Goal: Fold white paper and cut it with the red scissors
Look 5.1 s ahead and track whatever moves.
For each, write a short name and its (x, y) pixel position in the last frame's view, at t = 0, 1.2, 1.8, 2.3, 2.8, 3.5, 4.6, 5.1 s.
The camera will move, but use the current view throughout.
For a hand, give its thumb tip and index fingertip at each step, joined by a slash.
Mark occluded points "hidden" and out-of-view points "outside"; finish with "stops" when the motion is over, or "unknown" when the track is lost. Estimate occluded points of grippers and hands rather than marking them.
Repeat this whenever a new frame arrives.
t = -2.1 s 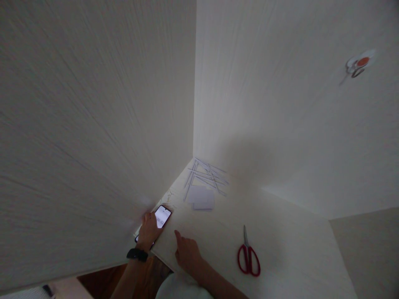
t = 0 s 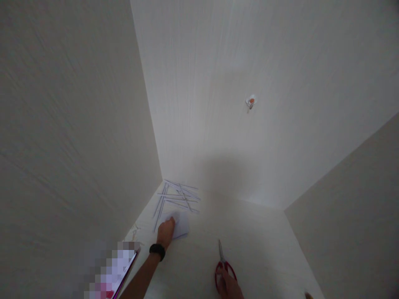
white square paper sheet: (178, 224) (217, 251) (205, 255) (206, 261) (214, 263) (210, 254) (208, 249) (214, 287)
left hand: (177, 227)/(175, 220) (201, 262)/(199, 247) (201, 254)/(197, 270) (197, 261)/(197, 267) (207, 266)/(211, 264) (207, 262)/(210, 255) (212, 265)/(215, 250) (209, 291)/(212, 269)
right hand: (220, 274)/(214, 271) (227, 255)/(219, 262) (223, 255)/(215, 268) (223, 258)/(215, 259) (235, 256)/(224, 243) (226, 270)/(210, 258) (227, 276)/(208, 259) outside/(238, 264)

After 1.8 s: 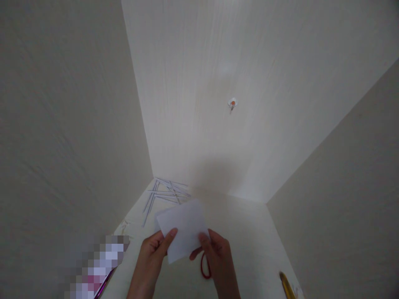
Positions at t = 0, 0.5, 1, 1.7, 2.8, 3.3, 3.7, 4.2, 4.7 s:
white square paper sheet: (183, 231) (183, 235) (189, 235) (186, 228) (186, 225) (186, 248) (189, 256) (207, 241) (206, 266)
left hand: (180, 230)/(176, 245) (176, 235)/(177, 242) (184, 239)/(190, 240) (183, 235)/(188, 230) (188, 237)/(192, 227) (182, 253)/(187, 239) (185, 270)/(184, 248) (200, 273)/(196, 263) outside
right hand: (198, 231)/(193, 244) (198, 232)/(193, 236) (208, 229)/(198, 219) (200, 241)/(187, 231) (202, 248)/(185, 233) (207, 267)/(209, 235) (193, 269)/(201, 242) (206, 247)/(207, 233) (201, 276)/(204, 256)

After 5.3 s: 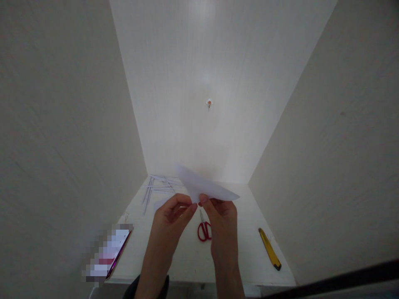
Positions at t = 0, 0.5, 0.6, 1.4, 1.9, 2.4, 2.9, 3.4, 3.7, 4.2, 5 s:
white square paper sheet: (203, 187) (210, 189) (209, 191) (212, 193) (208, 176) (189, 186) (187, 184) (192, 181) (192, 181) (190, 183) (182, 188)
left hand: (198, 206)/(195, 207) (209, 209)/(205, 211) (210, 209)/(207, 211) (211, 209)/(206, 210) (203, 190)/(201, 188) (183, 202)/(181, 201) (184, 195)/(182, 197) (190, 192)/(186, 197) (190, 193)/(186, 197) (189, 196)/(184, 202) (182, 199)/(178, 203)
right hand: (201, 193)/(201, 188) (209, 196)/(210, 192) (210, 198)/(210, 193) (212, 198)/(211, 194) (206, 180)/(208, 178) (187, 191)/(191, 189) (185, 189)/(188, 186) (191, 186)/(192, 183) (194, 185)/(194, 186) (197, 186)/(197, 190) (205, 184)/(200, 189)

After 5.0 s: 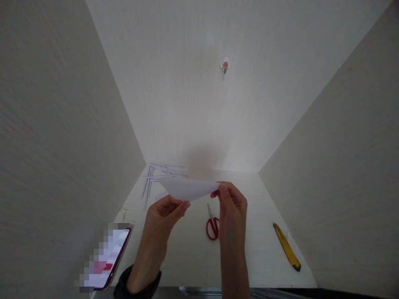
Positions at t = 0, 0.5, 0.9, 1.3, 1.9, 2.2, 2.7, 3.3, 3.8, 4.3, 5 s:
white square paper sheet: (187, 189) (191, 181) (191, 181) (189, 178) (188, 179) (185, 178) (182, 181) (192, 179) (185, 202) (184, 226) (189, 218)
left hand: (189, 203)/(182, 209) (191, 199)/(185, 207) (193, 202)/(187, 206) (189, 197)/(183, 208) (191, 192)/(189, 193) (188, 190)/(187, 194) (194, 191)/(192, 189) (183, 190)/(180, 197) (197, 208)/(194, 200) (205, 223)/(199, 215) (201, 213)/(199, 208)
right hand: (222, 183)/(214, 190) (189, 190)/(192, 180) (189, 186)/(189, 182) (188, 189)/(188, 191) (194, 191)/(195, 196) (192, 193)/(193, 197) (198, 190)/(198, 195) (206, 187)/(207, 193) (205, 204)/(205, 210) (211, 223)/(209, 230) (211, 213)/(211, 220)

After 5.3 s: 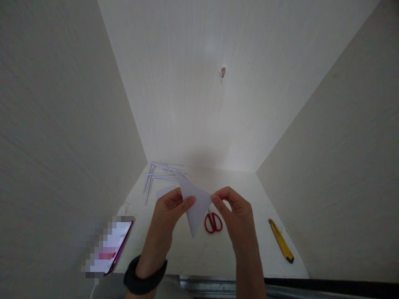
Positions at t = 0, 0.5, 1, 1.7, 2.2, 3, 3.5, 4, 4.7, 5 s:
white square paper sheet: (195, 204) (194, 202) (194, 203) (195, 206) (200, 206) (201, 212) (202, 204) (202, 207) (193, 192) (194, 189)
left hand: (197, 197)/(196, 193) (197, 196)/(195, 192) (192, 195)/(190, 195) (191, 191)/(188, 187) (192, 192)/(188, 186) (180, 190)/(181, 195) (186, 187)/(188, 188) (194, 198)/(192, 199) (190, 191)/(187, 196) (193, 192)/(189, 199)
right hand: (213, 195)/(214, 202) (212, 195)/(212, 201) (211, 197)/(212, 205) (211, 200)/(213, 207) (215, 198)/(216, 205) (216, 202)/(217, 209) (215, 198)/(217, 205) (215, 201)/(216, 208) (208, 186)/(209, 193) (211, 186)/(212, 193)

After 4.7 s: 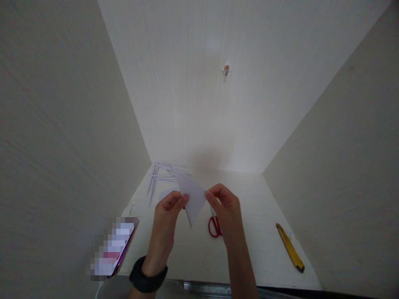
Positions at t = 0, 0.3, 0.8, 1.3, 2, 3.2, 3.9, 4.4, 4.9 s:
white square paper sheet: (192, 198) (193, 195) (195, 194) (199, 193) (175, 217) (189, 211) (197, 193) (197, 209) (198, 211)
left hand: (189, 196)/(186, 202) (191, 197)/(188, 205) (191, 200)/(189, 208) (190, 203)/(191, 207) (175, 202)/(175, 202) (181, 200)/(176, 193) (198, 187)/(199, 185) (199, 209)/(200, 207) (200, 218)/(201, 214)
right hand: (207, 192)/(209, 199) (210, 192)/(211, 199) (212, 193)/(214, 200) (214, 192)/(216, 200) (199, 212)/(197, 219) (203, 204)/(202, 210) (205, 193)/(205, 197) (203, 208)/(203, 211) (206, 215)/(206, 218)

